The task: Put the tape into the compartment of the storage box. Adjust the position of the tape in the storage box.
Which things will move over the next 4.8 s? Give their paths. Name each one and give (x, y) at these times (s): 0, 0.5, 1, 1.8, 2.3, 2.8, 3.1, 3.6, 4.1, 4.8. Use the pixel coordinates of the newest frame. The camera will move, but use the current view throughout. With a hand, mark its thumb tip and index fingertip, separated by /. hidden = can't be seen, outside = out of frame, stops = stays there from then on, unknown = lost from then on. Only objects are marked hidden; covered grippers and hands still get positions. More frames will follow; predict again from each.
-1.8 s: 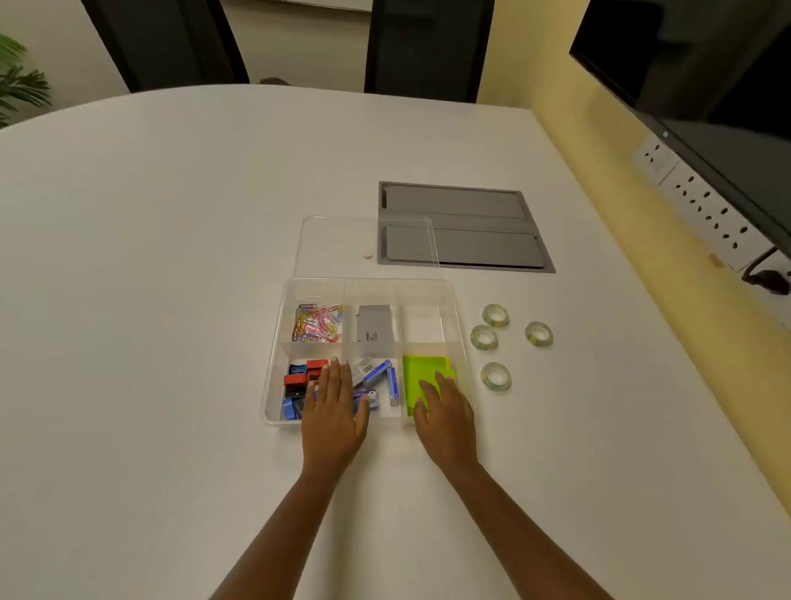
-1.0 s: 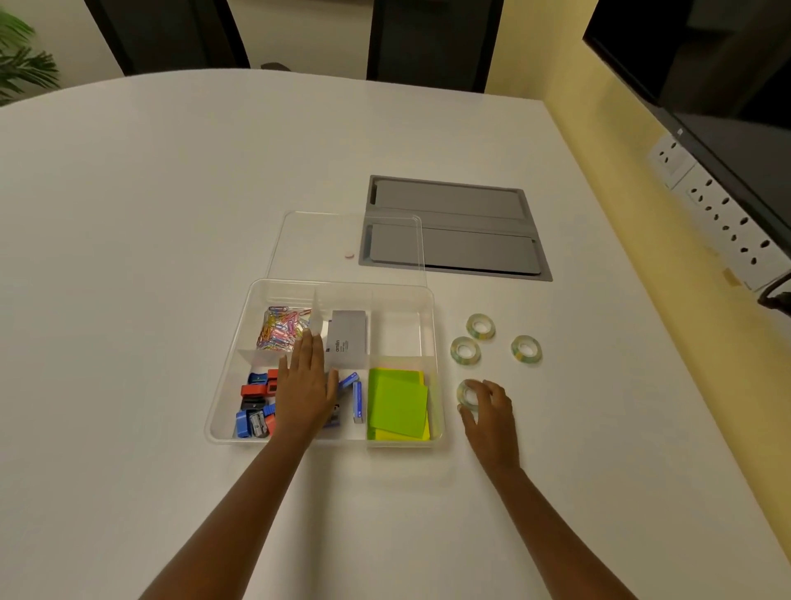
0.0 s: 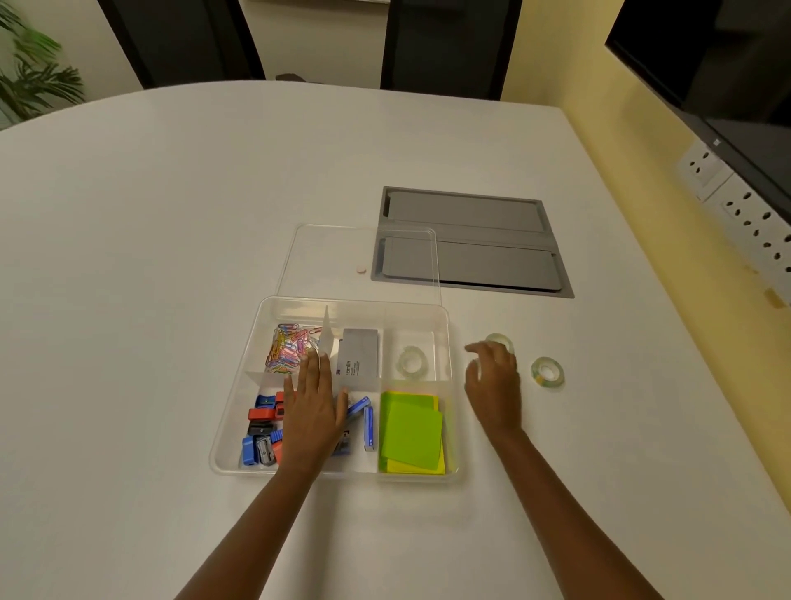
clear tape roll: (482, 368) (480, 363) (416, 367) stops
clear tape roll: (548, 371) (548, 371) (548, 371) (539, 374) (442, 333) (414, 346) (414, 346) (414, 346) (414, 346) (398, 340)
clear tape roll: (498, 341) (498, 341) (498, 341) (498, 341) (498, 341) (498, 341) (494, 345) (473, 336) (419, 342) (421, 339)
left hand: (347, 388)/(320, 353) (343, 399)/(319, 356) (342, 402)/(317, 359) (348, 392)/(319, 358) (342, 394)/(319, 358) (341, 393)/(318, 358) (344, 393)/(319, 359) (344, 394)/(320, 359) (344, 389)/(318, 359) (398, 367)/(398, 359)
right hand: (477, 364)/(469, 348) (480, 376)/(484, 369) (423, 360)/(420, 353) (534, 393)/(527, 375) (447, 344)/(431, 337) (463, 337)/(447, 326) (488, 359)/(501, 338) (467, 350)/(478, 345) (419, 359)/(418, 339) (443, 368)/(455, 340)

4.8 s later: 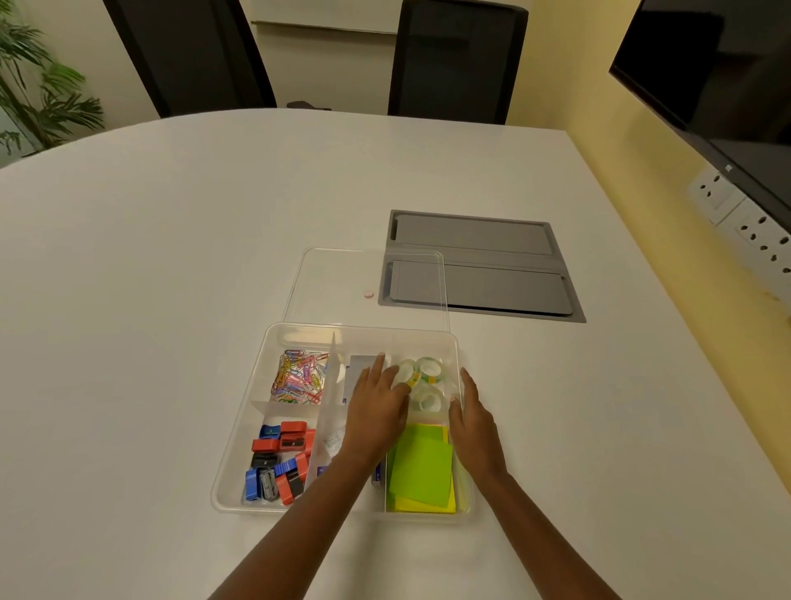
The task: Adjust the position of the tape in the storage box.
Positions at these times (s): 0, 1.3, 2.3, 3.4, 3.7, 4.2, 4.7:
clear tape roll: (429, 369) (429, 369) (425, 372) (427, 396) (426, 395) stops
left hand: (406, 397)/(407, 388) (395, 388)/(390, 354) (419, 403)/(405, 388) (413, 406)/(403, 359) (416, 404)/(405, 359) (413, 397)/(405, 394) (411, 397)/(405, 393)
right hand: (453, 398)/(465, 369) (434, 414)/(442, 417) (424, 401)/(429, 401) (425, 398)/(430, 381) (413, 401)/(427, 380) (426, 400)/(432, 375) (426, 393)/(429, 376)

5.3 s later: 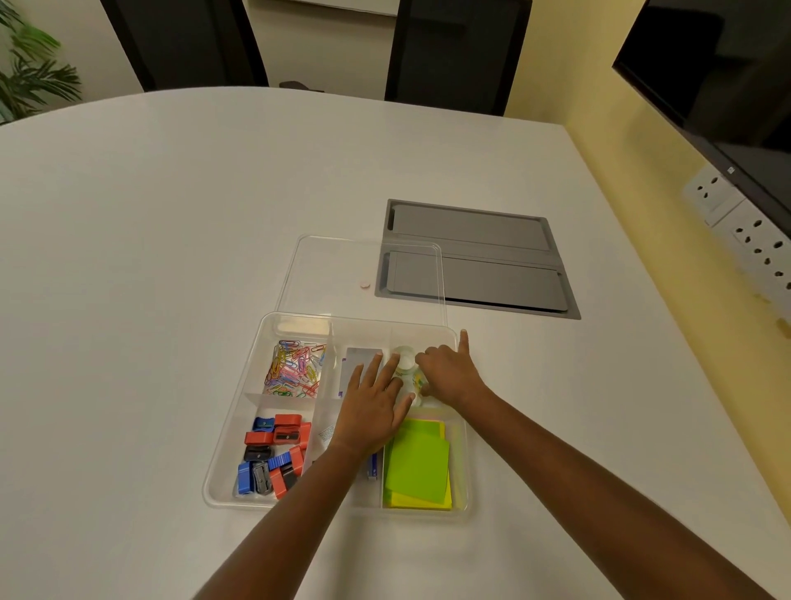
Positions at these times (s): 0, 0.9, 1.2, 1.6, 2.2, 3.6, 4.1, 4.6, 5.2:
left hand: (408, 392)/(403, 374) (410, 390)/(409, 385) (409, 392)/(408, 385) (411, 391)/(383, 349) (409, 390)/(385, 350) (312, 369)/(294, 339) (296, 371)/(281, 350) (291, 375)/(274, 347) (290, 373)/(276, 345)
right hand: (417, 384)/(419, 363) (416, 390)/(410, 369) (418, 403)/(405, 367) (427, 385)/(420, 365) (424, 384)/(419, 362) (402, 361)/(414, 351) (400, 358)/(413, 353) (421, 380)/(419, 360) (431, 382)/(424, 378)

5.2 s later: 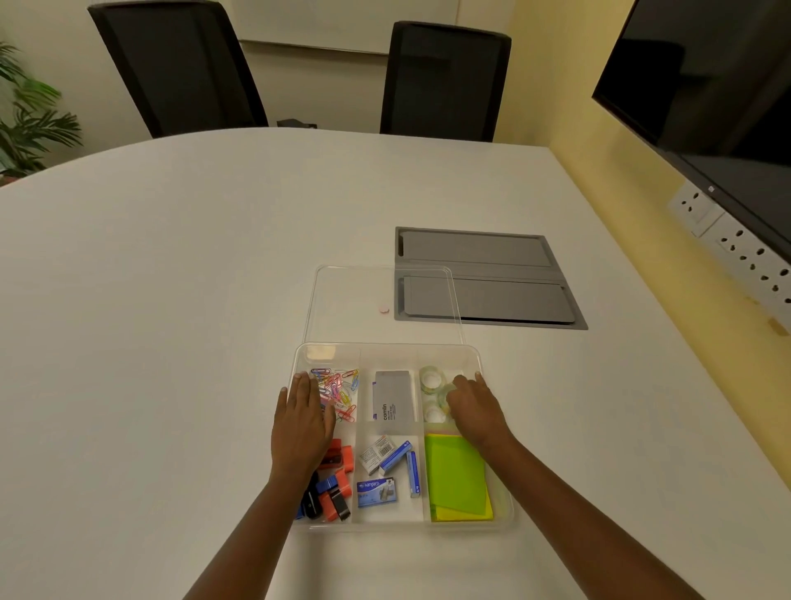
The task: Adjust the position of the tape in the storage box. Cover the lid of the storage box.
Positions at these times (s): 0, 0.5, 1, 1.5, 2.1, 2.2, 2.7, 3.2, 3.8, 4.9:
clear plastic lid: (384, 307) (384, 307) (384, 307) (384, 307) (383, 306) (383, 306) (385, 292) (374, 256) (377, 346) (390, 425)
left hand: (329, 399)/(312, 373) (330, 399)/(312, 374) (312, 402)/(294, 369) (303, 398)/(288, 374) (299, 309)/(300, 317) (300, 304)/(301, 313) (291, 302)/(297, 313) (261, 278)/(287, 284) (258, 331)/(270, 325) (291, 416)/(286, 390)
right hand: (459, 399)/(451, 395) (447, 412)/(437, 391) (473, 400)/(471, 368) (475, 408)/(480, 376) (458, 328)/(461, 329) (461, 330)/(458, 335) (464, 319)/(459, 307) (480, 281)/(480, 264) (507, 345)/(499, 324) (502, 429)/(495, 404)

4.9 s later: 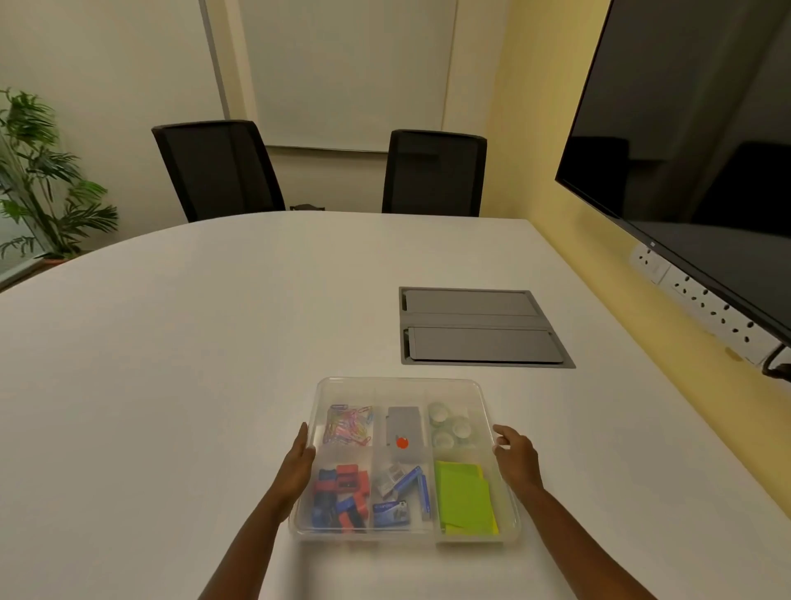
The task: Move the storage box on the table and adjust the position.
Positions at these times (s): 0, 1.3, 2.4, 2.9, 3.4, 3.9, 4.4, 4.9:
left hand: (317, 439)/(311, 419) (300, 486)/(303, 497) (299, 473)/(294, 477) (315, 407)/(310, 409) (315, 402)/(315, 407) (323, 380)/(326, 384) (327, 376)/(333, 391) (327, 378)/(327, 385)
right hand: (503, 450)/(495, 430) (506, 518)/(505, 536) (508, 497)/(502, 499) (479, 392)/(481, 411) (472, 384)/(475, 404) (473, 380)/(469, 399) (475, 382)/(466, 399) (478, 384)/(477, 399)

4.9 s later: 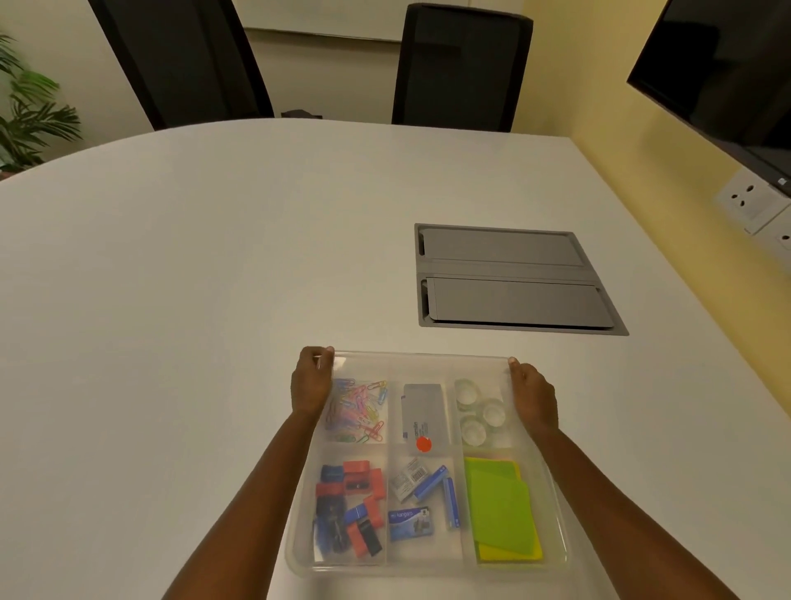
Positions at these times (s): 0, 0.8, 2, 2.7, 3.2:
clear plastic lid: (424, 453) (425, 459) (427, 390) stops
clear compartment storage box with stationery: (425, 463) (424, 463) (426, 399) stops
left hand: (328, 349)/(329, 355) (397, 480)/(366, 425) (429, 482)/(405, 393) (422, 443)/(389, 399) (442, 468)/(403, 420)
right hand: (517, 360)/(512, 376) (475, 466)/(474, 425) (435, 466)/(447, 400) (444, 442)/(468, 402) (439, 464)/(465, 421)

